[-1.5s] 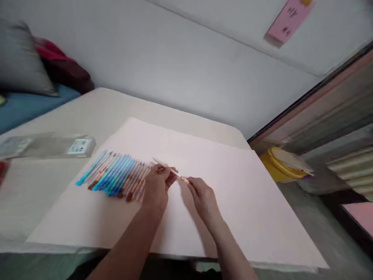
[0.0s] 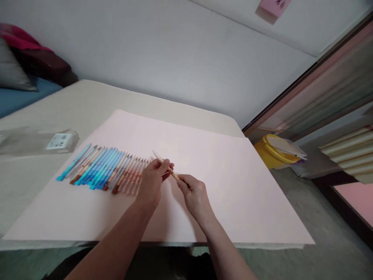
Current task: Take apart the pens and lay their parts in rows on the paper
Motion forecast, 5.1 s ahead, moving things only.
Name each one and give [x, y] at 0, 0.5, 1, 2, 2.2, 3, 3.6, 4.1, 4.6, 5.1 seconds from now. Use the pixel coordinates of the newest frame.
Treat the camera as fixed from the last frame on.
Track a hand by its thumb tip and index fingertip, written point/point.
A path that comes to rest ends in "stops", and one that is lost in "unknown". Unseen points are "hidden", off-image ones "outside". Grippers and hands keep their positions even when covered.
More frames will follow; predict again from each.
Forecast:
left hand: [169, 160]/[170, 164] [167, 162]/[168, 159] [164, 160]/[164, 155] [166, 161]/[163, 156] [165, 161]/[163, 160] [161, 161]/[158, 157] [166, 160]/[165, 164] [167, 161]/[167, 168] stops
right hand: [179, 180]/[174, 179] [175, 181]/[171, 184] [174, 181]/[170, 184] [173, 182]/[169, 186] [175, 181]/[170, 183] [176, 185]/[174, 179] [174, 184]/[171, 185] [175, 181]/[171, 187] [175, 179]/[170, 185] [171, 184]/[168, 189]

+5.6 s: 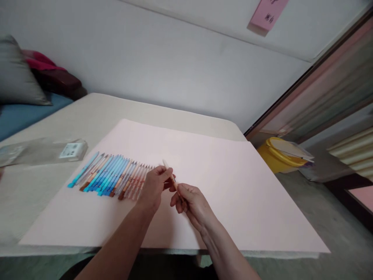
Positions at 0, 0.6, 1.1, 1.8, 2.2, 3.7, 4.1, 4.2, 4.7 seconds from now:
peach and white pen with brown end: [174, 181] [169, 176] [169, 175] [170, 176] [172, 177] hidden hidden hidden [163, 188]
left hand: [173, 168]/[173, 175] [165, 164]/[164, 167] [163, 163]/[164, 167] [166, 163]/[166, 166] [169, 164]/[169, 166] unknown
right hand: [180, 182]/[171, 190] [182, 191]/[179, 180] [184, 189]/[182, 181] [178, 192]/[176, 191] [179, 191]/[177, 193] unknown

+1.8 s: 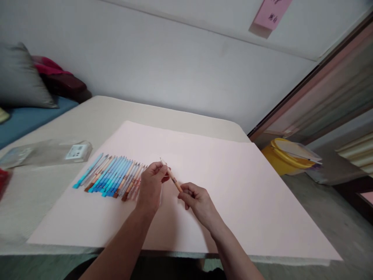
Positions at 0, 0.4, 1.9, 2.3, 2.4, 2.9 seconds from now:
peach and white pen with brown end: [173, 178] [175, 178] hidden hidden hidden [165, 190]

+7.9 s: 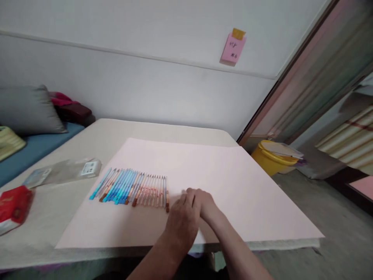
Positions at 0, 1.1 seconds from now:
left hand: [194, 207]/[199, 198] [216, 253]/[214, 251]

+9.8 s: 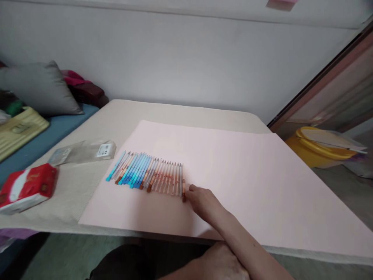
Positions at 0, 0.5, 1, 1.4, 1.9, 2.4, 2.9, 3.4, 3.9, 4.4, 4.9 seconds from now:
right hand: [191, 198]/[186, 200] [191, 198]/[186, 200] [194, 198]/[193, 201] [198, 197]/[194, 201] [198, 199]/[190, 199] [197, 199]/[189, 200] [198, 199]/[190, 199] [198, 200]/[191, 200] stops

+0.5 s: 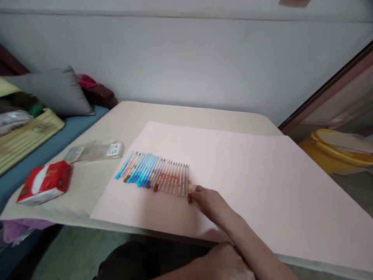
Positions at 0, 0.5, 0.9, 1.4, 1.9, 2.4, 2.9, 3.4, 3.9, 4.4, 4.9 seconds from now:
right hand: [198, 199]/[193, 201] [201, 200]/[200, 202] [205, 199]/[201, 202] [205, 201]/[196, 200] stops

